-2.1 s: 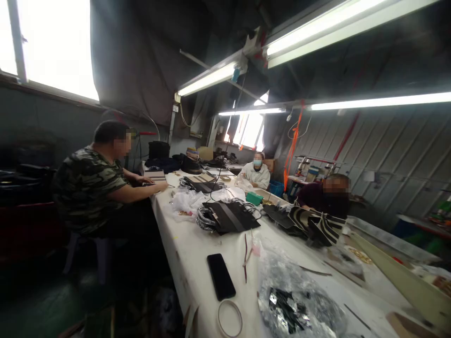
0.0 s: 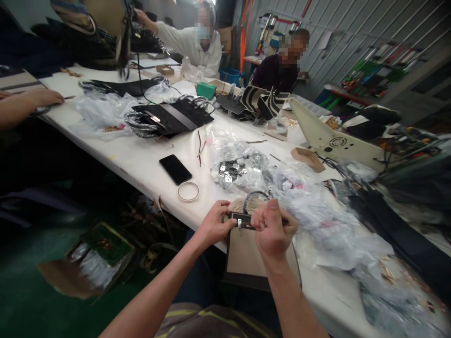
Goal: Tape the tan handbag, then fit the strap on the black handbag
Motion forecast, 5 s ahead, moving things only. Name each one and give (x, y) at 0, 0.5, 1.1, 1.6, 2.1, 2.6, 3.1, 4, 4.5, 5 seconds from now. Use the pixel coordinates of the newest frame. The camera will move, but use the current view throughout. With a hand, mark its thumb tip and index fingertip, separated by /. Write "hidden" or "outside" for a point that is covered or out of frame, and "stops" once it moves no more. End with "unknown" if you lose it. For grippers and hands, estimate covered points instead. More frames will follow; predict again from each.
flat dark metal tool: (266, 225) (259, 226) (260, 223) (270, 223) (253, 212) (264, 220) (262, 213) (258, 201) (263, 217) (298, 240)
right hand: (272, 201)/(265, 226) (261, 198)/(256, 222) (260, 199)/(258, 223) (275, 194)/(272, 220) (248, 177)/(254, 198) (277, 191)/(272, 218) unknown

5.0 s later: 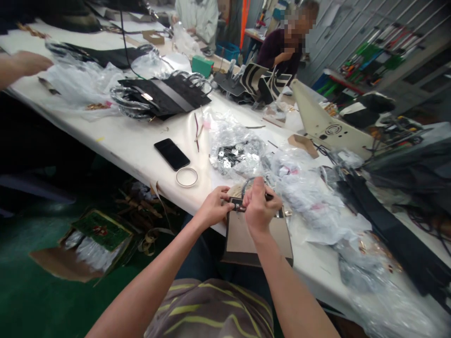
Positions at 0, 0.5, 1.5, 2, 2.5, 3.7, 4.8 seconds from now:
handbag panel, tan on one side and black on the other: (254, 235) (257, 232) (258, 213) (258, 217) (276, 243) (264, 242) (265, 233)
flat dark metal tool: (293, 221) (315, 236) hidden hidden hidden (332, 241) (332, 241)
strip of beige tape: (158, 197) (158, 197) (158, 197) (158, 197) (159, 193) (138, 184) (262, 242)
left hand: (232, 206)/(233, 206) (235, 205)/(234, 206) (232, 209)/(231, 204) (231, 210)/(230, 200) (186, 199)/(182, 195) (142, 185)/(143, 195) (270, 261)/(270, 223)

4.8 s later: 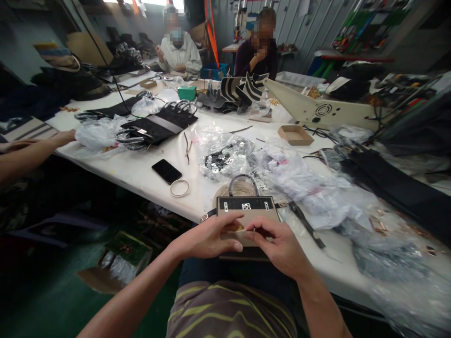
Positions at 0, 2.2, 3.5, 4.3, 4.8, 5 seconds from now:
strip of beige tape: (238, 233) (237, 208) (228, 222) (239, 247) (246, 240) (237, 217)
left hand: (242, 248)/(246, 215) (238, 210)/(232, 207) (223, 233)/(220, 250) (235, 251)/(242, 264) (244, 242)/(242, 261) (234, 222)/(237, 239)
right hand: (246, 232)/(246, 236) (243, 202)/(242, 213) (241, 224)/(239, 213) (248, 244)/(245, 241) (254, 233)/(250, 226) (240, 209)/(235, 210)

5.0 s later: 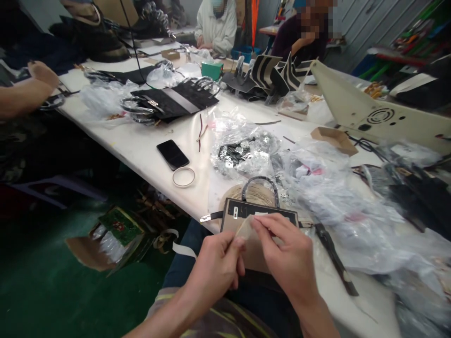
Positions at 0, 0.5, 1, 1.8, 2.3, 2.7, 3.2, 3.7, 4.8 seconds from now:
strip of beige tape: (244, 229) (227, 223) (230, 222) (230, 225) (232, 229) (240, 257) (279, 273) (293, 267) (287, 242)
left hand: (242, 239)/(240, 259) (236, 225)/(235, 250) (238, 226)/(236, 247) (237, 241)/(234, 262) (239, 243)/(240, 267) (242, 276)/(240, 308) (287, 297)/(282, 281) (290, 282)/(289, 309) (290, 251)/(300, 262)
right hand: (253, 223)/(245, 222) (239, 209)/(231, 212) (239, 209)/(231, 206) (234, 214)/(232, 223) (233, 214)/(234, 224) (256, 214)/(242, 214) (288, 279)/(278, 236) (306, 271)/(300, 257) (293, 221)/(288, 225)

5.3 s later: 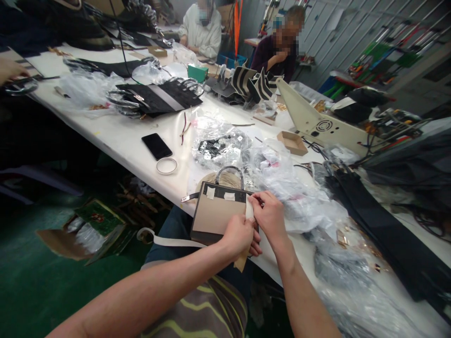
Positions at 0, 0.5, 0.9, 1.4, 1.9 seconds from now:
handbag panel, tan on one side and black on the other: (220, 214) (220, 214) (220, 214) (230, 223) (225, 224)
strip of beige tape: (249, 212) (250, 215) (273, 244) (201, 191) (181, 179)
left hand: (253, 219)/(257, 227) (255, 222)/(260, 227) (279, 245)/(277, 258) (205, 198)/(203, 208) (189, 183)/(184, 194)
right hand: (252, 196)/(251, 198) (251, 201)/(246, 204) (250, 200)/(250, 210) (258, 186)/(258, 194) (247, 213)/(248, 212)

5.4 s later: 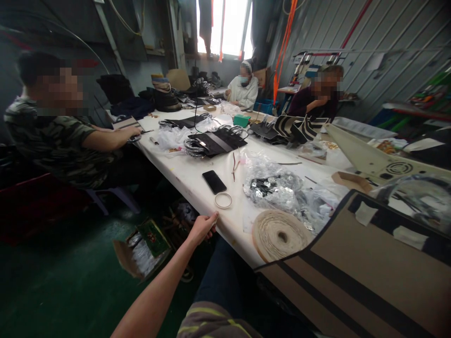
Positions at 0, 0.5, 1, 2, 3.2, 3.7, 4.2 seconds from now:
handbag panel, tan on one side and black on the other: hidden hidden (450, 322) (294, 282) (285, 266) (290, 264) (286, 266)
strip of beige tape: (214, 223) (217, 233) stops
thin white tape roll: (223, 200) (223, 200) (223, 200) (223, 200) (223, 200) (225, 200) (242, 196)
left hand: (218, 211)/(215, 227) (216, 224)/(205, 210) (362, 258)/(343, 243) (277, 240)/(268, 233) (267, 232)/(259, 223) (228, 212)/(231, 205) (247, 202)/(245, 206)

